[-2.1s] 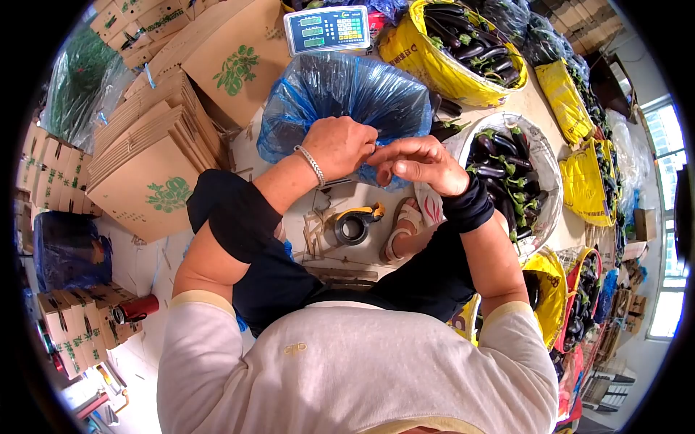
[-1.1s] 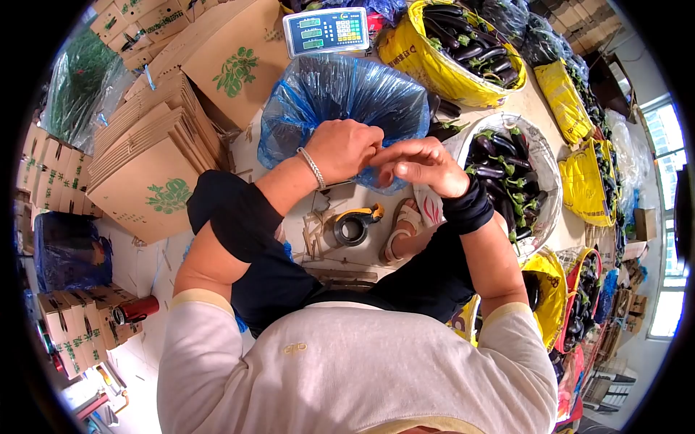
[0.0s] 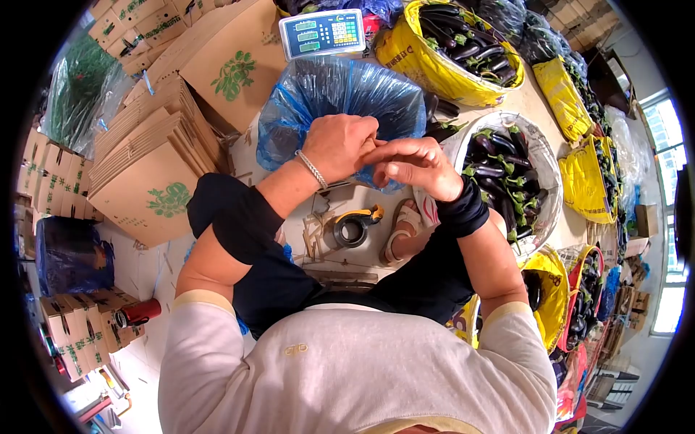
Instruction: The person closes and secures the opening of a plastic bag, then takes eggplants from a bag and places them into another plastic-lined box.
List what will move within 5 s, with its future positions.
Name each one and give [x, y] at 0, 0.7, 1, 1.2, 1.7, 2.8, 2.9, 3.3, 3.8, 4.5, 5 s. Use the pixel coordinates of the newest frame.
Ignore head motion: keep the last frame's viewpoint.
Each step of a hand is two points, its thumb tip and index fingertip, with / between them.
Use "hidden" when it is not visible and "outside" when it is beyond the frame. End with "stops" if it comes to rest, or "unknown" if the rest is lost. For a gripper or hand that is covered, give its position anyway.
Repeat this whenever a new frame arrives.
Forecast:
left hand: [385, 147]/[361, 141] [371, 164]/[361, 160] [366, 172]/[359, 166] [362, 154]/[353, 151] [365, 152]/[353, 160] [371, 158]/[373, 154] [371, 158]/[372, 155] [372, 164]/[365, 161] [361, 148]/[350, 150] [374, 159]/[367, 157] [360, 150]/[355, 146]
right hand: [385, 170]/[369, 163] [386, 169]/[371, 167] [379, 171]/[363, 171] [370, 178]/[355, 173] [422, 133]/[400, 130] [406, 149]/[390, 149] [405, 150]/[388, 151] [391, 162]/[376, 162] [374, 175]/[361, 171] [388, 168]/[376, 165] [380, 179]/[366, 173]

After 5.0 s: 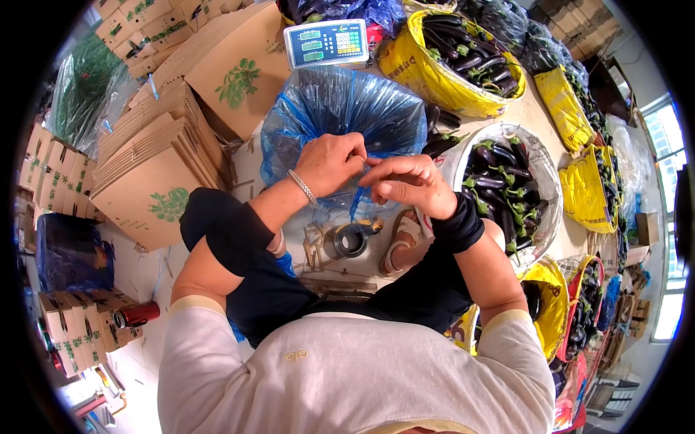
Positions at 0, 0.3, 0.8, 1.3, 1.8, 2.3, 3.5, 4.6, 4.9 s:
left hand: [360, 162]/[355, 158] [366, 168]/[365, 159] [367, 170]/[367, 165] [357, 163]/[354, 159] [357, 170]/[348, 166] [346, 148]/[339, 143] [351, 149]/[345, 147] [361, 157]/[357, 157] [369, 158]/[363, 161]
right hand: [379, 191]/[365, 185] [388, 171]/[374, 152] [388, 163]/[378, 141] [365, 155]/[359, 132] [355, 165]/[351, 139] [356, 157]/[351, 129] [367, 158]/[363, 130] [384, 145]/[375, 127] [389, 145]/[379, 128]

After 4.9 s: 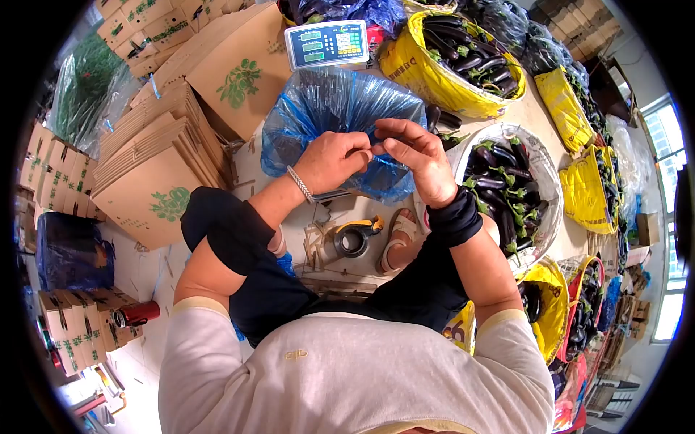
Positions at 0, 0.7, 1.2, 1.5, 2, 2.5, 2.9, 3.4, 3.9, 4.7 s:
left hand: [369, 158]/[363, 160] [355, 155]/[350, 152] [364, 154]/[356, 154] [364, 158]/[357, 157] [358, 153]/[350, 148] [367, 156]/[357, 155] [372, 158]/[362, 154] [364, 155]/[358, 150] [370, 154]/[360, 157] [368, 157]/[367, 153]
right hand: [388, 144]/[379, 128] [374, 157]/[365, 138] [377, 154]/[370, 140] [375, 159]/[367, 146] [376, 160]/[365, 140] [383, 155]/[375, 140] [384, 154]/[375, 140] [382, 159]/[371, 143] [383, 152]/[376, 141] [388, 150]/[379, 139]

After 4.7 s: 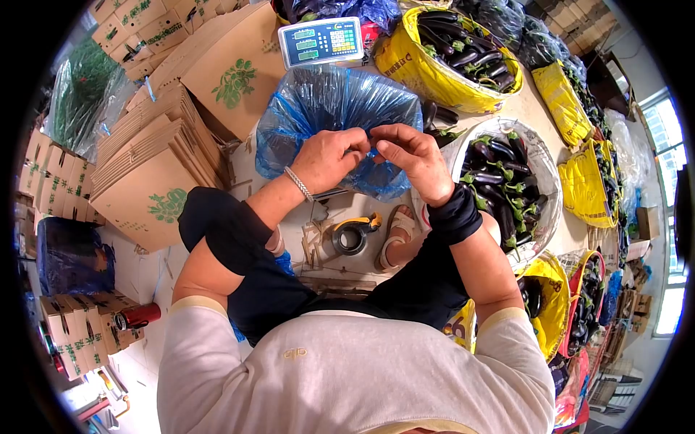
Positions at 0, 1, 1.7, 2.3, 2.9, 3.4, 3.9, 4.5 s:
left hand: [362, 154]/[361, 150] [366, 150]/[358, 151] [359, 152]/[362, 140] [366, 154]/[363, 148] [369, 163]/[373, 158] [369, 164]/[374, 158] [370, 166]/[373, 160] [376, 179]/[375, 171]
right hand: [381, 146]/[372, 135] [384, 144]/[375, 136] [384, 146]/[375, 139] [384, 146]/[373, 142] [385, 148]/[375, 143] [388, 148]/[378, 144] [387, 151]/[377, 145] [384, 157]/[375, 149]

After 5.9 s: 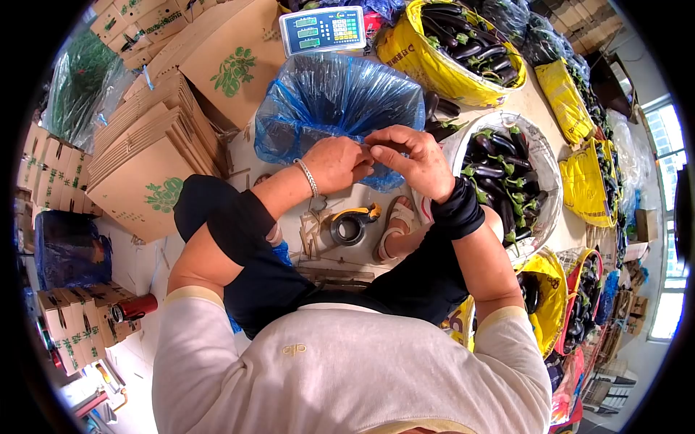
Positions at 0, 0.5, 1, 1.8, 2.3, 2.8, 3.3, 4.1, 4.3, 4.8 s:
left hand: [369, 172]/[361, 166] [370, 172]/[362, 166] [368, 173]/[360, 169] [369, 172]/[363, 167] [369, 172]/[364, 164] [368, 175]/[367, 164] [343, 205]/[348, 191] [345, 203]/[351, 183] stops
right hand: [377, 152]/[370, 143] [376, 155]/[371, 145] [377, 156]/[370, 146] [376, 156]/[370, 147] [376, 158]/[371, 148] [377, 156]/[371, 143] [373, 163]/[368, 149] [367, 172]/[364, 156] stops

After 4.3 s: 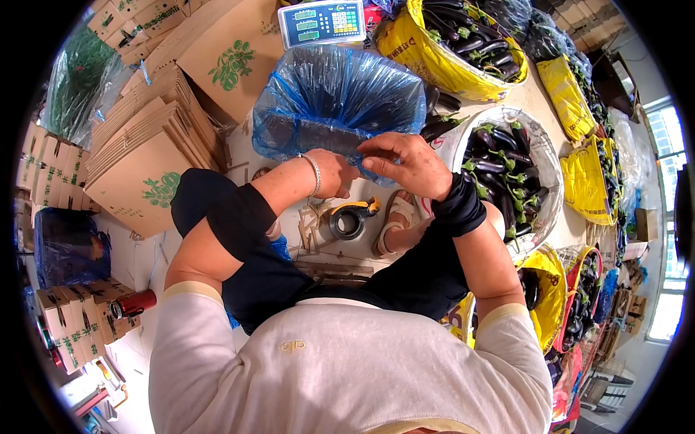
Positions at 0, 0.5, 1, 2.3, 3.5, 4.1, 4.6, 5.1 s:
blue plastic liner bag: [339, 105] [339, 106] [338, 106] [346, 107] [346, 107] [348, 111] [357, 105] [381, 110]
left hand: [344, 198]/[351, 179] [342, 199]/[349, 179] [343, 201]/[347, 183] [415, 196]/[417, 194] [433, 180]/[436, 183] [320, 122]/[327, 124] [319, 119]/[329, 122] [338, 133]/[357, 121]
right hand: [366, 165]/[363, 149] [367, 165]/[364, 150] [368, 166]/[364, 150] [360, 118]/[358, 109] [395, 90]/[395, 80] [523, 93]/[519, 81] [522, 165]/[523, 160] [457, 209]/[451, 213]

